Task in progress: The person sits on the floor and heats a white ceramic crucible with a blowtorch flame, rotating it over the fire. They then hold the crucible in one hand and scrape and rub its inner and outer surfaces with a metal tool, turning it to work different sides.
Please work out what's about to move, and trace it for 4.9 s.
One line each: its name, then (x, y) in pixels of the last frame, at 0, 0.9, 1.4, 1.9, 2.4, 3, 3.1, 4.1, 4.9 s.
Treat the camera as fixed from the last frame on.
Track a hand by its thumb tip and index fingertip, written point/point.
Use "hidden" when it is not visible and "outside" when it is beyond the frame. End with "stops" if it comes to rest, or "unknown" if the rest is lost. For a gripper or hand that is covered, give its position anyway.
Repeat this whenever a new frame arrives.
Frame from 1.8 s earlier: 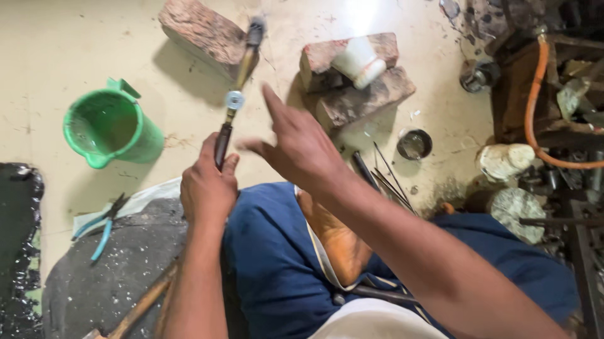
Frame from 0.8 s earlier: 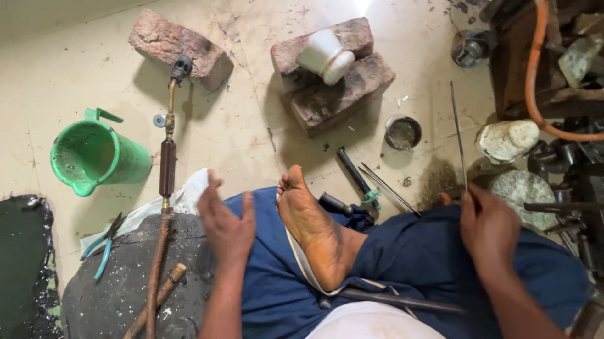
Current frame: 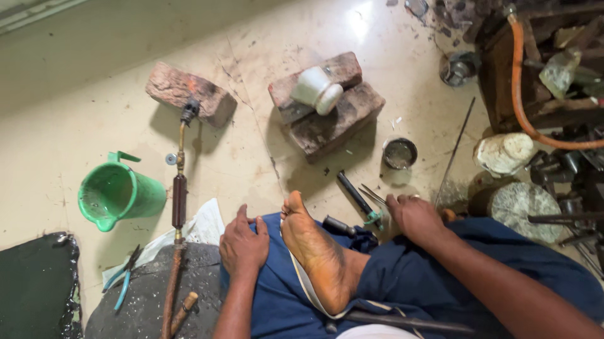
white crucible: (316, 90) (316, 90) (316, 90) (288, 99) (116, 145) (114, 194) (122, 190) (116, 163) (121, 179)
long metal tweezers: (377, 196) (357, 123) (340, 103) (323, 100) (126, 129) hidden hidden (116, 148) (258, 157)
left hand: (260, 218)/(243, 205) (260, 217)/(248, 210) (259, 215)/(249, 210) (259, 205)/(244, 199) (264, 202)/(251, 197) (273, 204)/(262, 196) (277, 203)/(264, 194) (109, 235)/(98, 233) (101, 178)/(104, 185)
right hand: (391, 207)/(386, 197) (358, 130)/(355, 125) (338, 109)/(334, 110) (330, 110)/(328, 109) (127, 131)/(126, 129) (104, 191)/(118, 193) (109, 192)/(120, 196) (118, 139)/(118, 139) (262, 165)/(259, 155)

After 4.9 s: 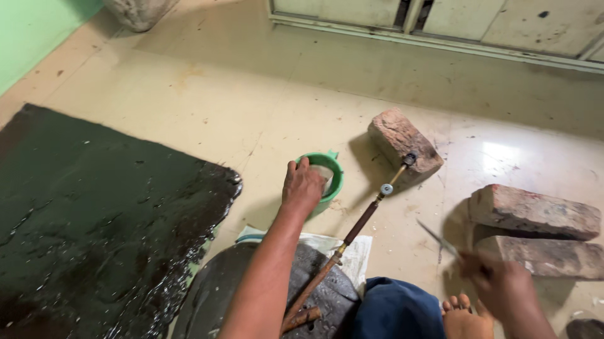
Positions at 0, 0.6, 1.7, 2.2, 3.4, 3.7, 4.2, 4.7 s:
white crucible: (321, 178) (323, 169) (335, 165) (383, 209) (404, 238) (409, 241) (449, 254) outside
long metal tweezers: (444, 243) (516, 311) hidden hidden outside stops
left hand: (326, 173)/(319, 178) (322, 186)/(322, 189) (322, 160)/(320, 156) (383, 201)/(378, 194) (389, 211)/(392, 206) (389, 213)/(391, 202) (469, 298)/(456, 233) outside
right hand: (463, 259)/(460, 246) (499, 272)/(457, 274) (497, 264)/(454, 267) (504, 269)/(461, 278) (420, 276)/(427, 219) (420, 267)/(432, 214) (482, 273)/(484, 239) outside

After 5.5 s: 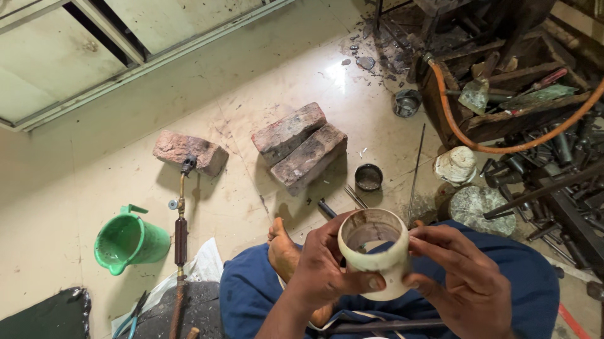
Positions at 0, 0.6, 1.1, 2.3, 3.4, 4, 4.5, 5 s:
white crucible: (376, 254) (366, 246) (351, 263) (366, 265) (312, 304) (364, 208) (285, 242) (247, 247)
left hand: (383, 286)/(379, 218) (354, 263)/(361, 219) (355, 298)/(326, 231) (363, 316)/(319, 247) (272, 300)/(283, 255) (332, 271)/(301, 222) (300, 246)/(271, 213) (219, 249)/(259, 232)
right hand: (410, 280)/(411, 241) (389, 290)/(391, 231) (375, 282)/(367, 229) (373, 283)/(382, 227) (353, 322)/(348, 295) (392, 216)/(393, 202) (354, 218)/(347, 206) (314, 256)/(307, 237)

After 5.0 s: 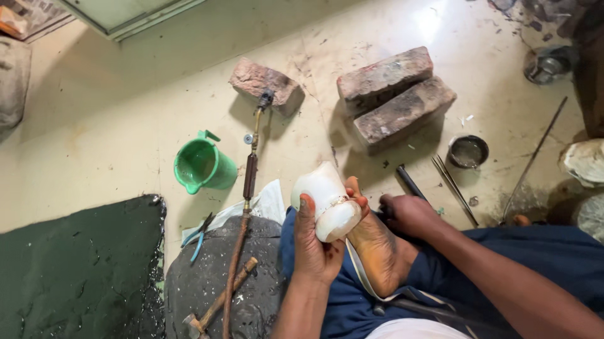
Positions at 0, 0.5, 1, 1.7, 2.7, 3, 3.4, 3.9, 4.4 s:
white crucible: (326, 202) (328, 203) (325, 221) (317, 233) (324, 232) (330, 227) (324, 231) (329, 235) (335, 237)
ball-ended metal punch: (413, 229) (435, 243) (386, 276) (373, 294) (386, 275) (411, 269) (420, 260) (387, 268) (384, 279)
left hand: (299, 197)/(338, 188) (294, 210)/(335, 183) (285, 239)/(346, 192) (270, 245)/(343, 205) (283, 246)/(338, 209) (297, 235)/(330, 203) (308, 242)/(324, 203) (319, 232)/(320, 210) (324, 239)/(323, 217)
right hand: (380, 222)/(377, 201) (433, 254)/(451, 231) (377, 284)/(381, 253) (367, 297)/(371, 269) (378, 281)/(383, 253) (402, 275)/(411, 246) (417, 273)/(420, 241) (384, 284)/(383, 256) (376, 284)/(377, 257)

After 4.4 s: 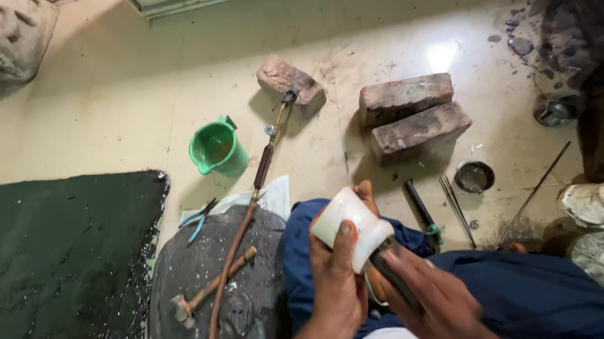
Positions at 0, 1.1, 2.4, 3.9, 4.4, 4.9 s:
ball-ended metal punch: (394, 275) (395, 282) (399, 283) (425, 273) (402, 272) (408, 280)
left hand: (342, 227)/(339, 210) (329, 235)/(335, 218) (330, 237)/(335, 218) (343, 212)/(343, 198) (354, 221)/(350, 202) (353, 224)/(347, 209)
right hand: (384, 279)/(391, 252) (392, 284)/(403, 259) (388, 286)/(400, 258) (415, 283)/(430, 250) (392, 277)/(392, 246) (391, 280)/(399, 252)

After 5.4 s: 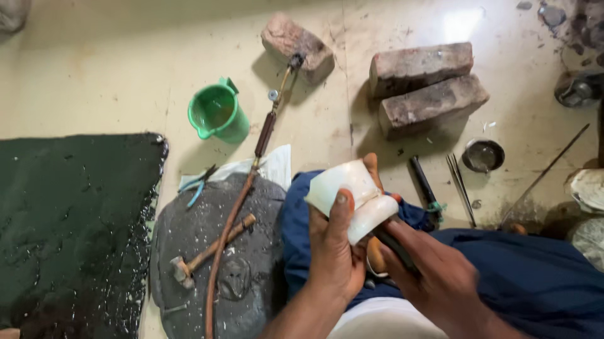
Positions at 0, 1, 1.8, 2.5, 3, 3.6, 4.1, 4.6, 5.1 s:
white crucible: (351, 200) (342, 205) (341, 202) (359, 193) (424, 227) (491, 265) (507, 268) (507, 268) (431, 222)
ball-ended metal punch: (395, 250) (396, 263) (383, 261) (463, 252) (500, 260) (547, 245) (530, 237) (538, 233) (549, 227)
left hand: (345, 191)/(351, 179) (313, 206)/(373, 192) (303, 205)/(366, 185) (348, 190)/(363, 170) (453, 254)/(425, 181) (478, 255)/(518, 200) (474, 256)/(500, 231) (486, 256)/(510, 228) (396, 184)/(409, 175)
right hand: (390, 254)/(400, 224) (387, 260)/(395, 237) (370, 267)/(379, 235) (466, 255)/(467, 239) (518, 269)/(505, 249) (520, 291)/(534, 252) (510, 272)/(517, 249) (528, 272)/(519, 251) (517, 260)/(527, 231)

